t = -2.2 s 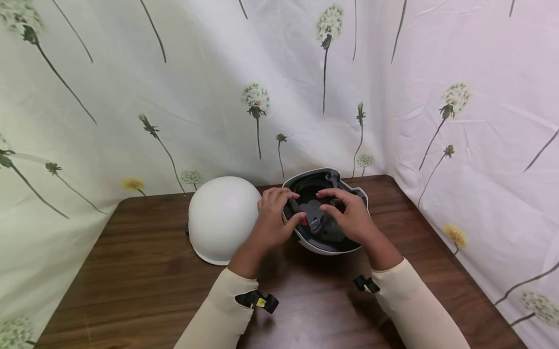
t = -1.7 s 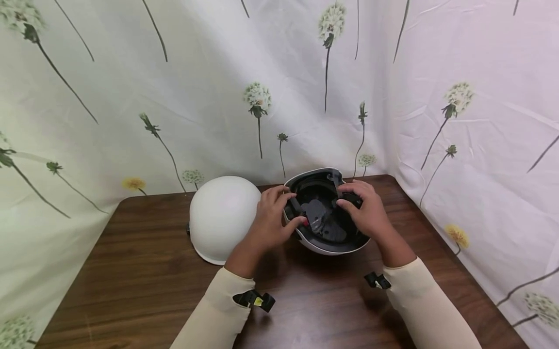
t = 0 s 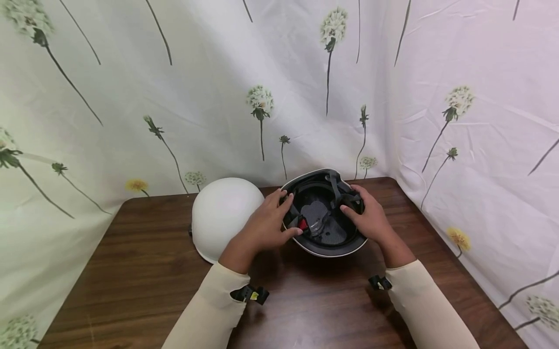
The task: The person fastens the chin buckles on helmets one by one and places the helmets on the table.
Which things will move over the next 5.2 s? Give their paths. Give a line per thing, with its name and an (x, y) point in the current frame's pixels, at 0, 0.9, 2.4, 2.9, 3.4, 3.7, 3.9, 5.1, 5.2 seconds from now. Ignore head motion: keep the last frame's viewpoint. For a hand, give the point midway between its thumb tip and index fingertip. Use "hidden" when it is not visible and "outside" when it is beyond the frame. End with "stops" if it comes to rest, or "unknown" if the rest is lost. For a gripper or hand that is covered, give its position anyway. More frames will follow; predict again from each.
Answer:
white helmet: (325, 213) (330, 214) (343, 210) (345, 210) (345, 210) (346, 210) (347, 210) (350, 213) (351, 214)
left hand: (285, 212) (290, 222) (308, 219) (308, 221) (315, 193) (329, 177) (335, 173) (349, 178) (349, 179)
right hand: (335, 195) (339, 188) (350, 191) (354, 194) (355, 194) (356, 195) (357, 194) (369, 189) (369, 189)

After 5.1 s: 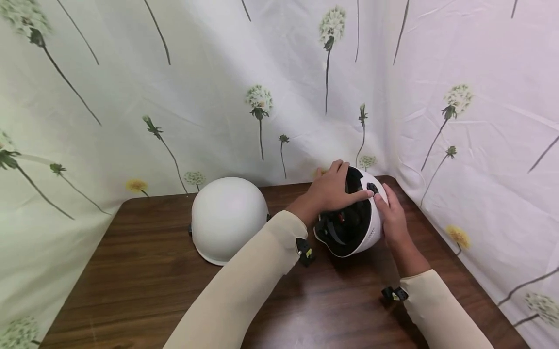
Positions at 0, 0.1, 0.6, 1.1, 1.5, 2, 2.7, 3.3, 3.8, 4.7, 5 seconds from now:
white helmet: (349, 211) (350, 212) (363, 205) (361, 204) (361, 208) (357, 211) (350, 212) (340, 222) (341, 223) (334, 217) (328, 213)
left hand: (348, 176) (348, 178) (343, 176) (335, 182) (330, 191) (323, 197) (317, 204) (306, 214) (310, 215) (308, 210) (303, 206)
right hand: (368, 188) (369, 188) (370, 181) (363, 183) (357, 188) (349, 192) (337, 199) (329, 214) (331, 221) (322, 215) (317, 211)

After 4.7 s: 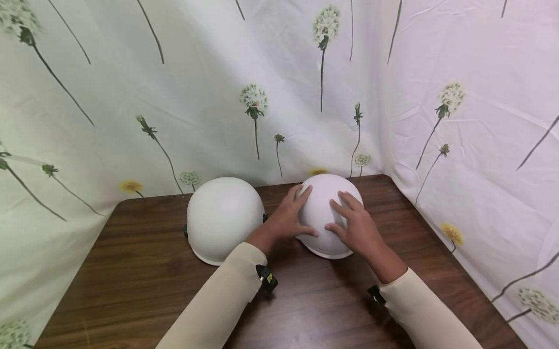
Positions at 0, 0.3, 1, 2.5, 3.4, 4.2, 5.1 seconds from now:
white helmet: (329, 216) (324, 212) (320, 208) stops
right hand: (317, 213) (313, 210) (307, 205) (307, 205) (279, 200) (249, 200) (230, 202)

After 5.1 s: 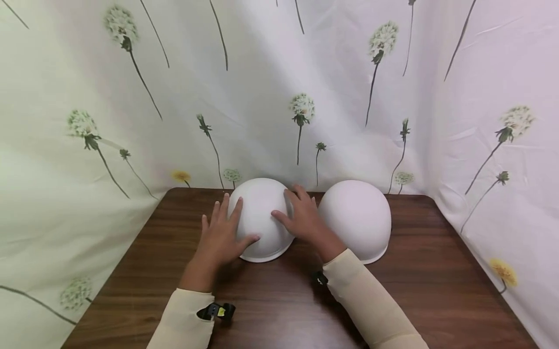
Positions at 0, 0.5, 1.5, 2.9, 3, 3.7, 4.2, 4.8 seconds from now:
white helmet: (260, 219) (261, 219) (262, 216) (266, 209) stops
left hand: (238, 216) (240, 222) (241, 222) (230, 217) (230, 217) (239, 214) (255, 208) (251, 207)

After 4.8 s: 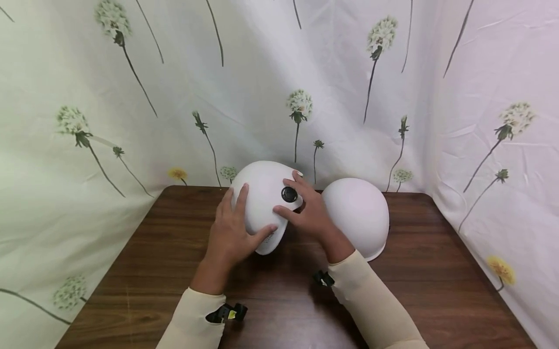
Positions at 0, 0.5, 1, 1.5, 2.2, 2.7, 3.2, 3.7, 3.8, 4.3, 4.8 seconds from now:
white helmet: (266, 207) (272, 206) (269, 206) (265, 205) (260, 211) stops
left hand: (248, 206) (247, 207) (236, 198) (228, 201) (220, 206) (218, 209) (221, 211) (217, 214) (217, 216) (219, 216) (216, 205)
right hand: (269, 195) (256, 207) (245, 217) (247, 220) (267, 204) (279, 199) (280, 213) (277, 226) (276, 231) (281, 229) (276, 210)

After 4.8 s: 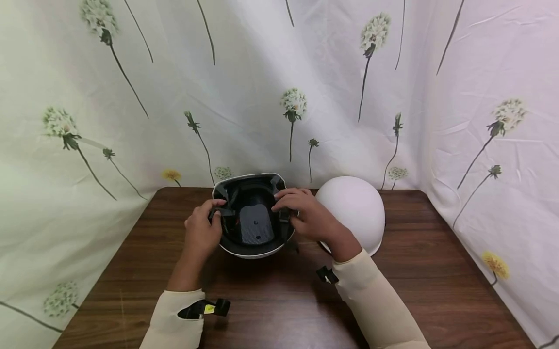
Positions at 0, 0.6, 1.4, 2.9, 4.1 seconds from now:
left hand: (211, 207) (211, 211) (212, 203) (220, 206) (232, 215)
right hand: (272, 210) (270, 219) (262, 219) (250, 213) (247, 217)

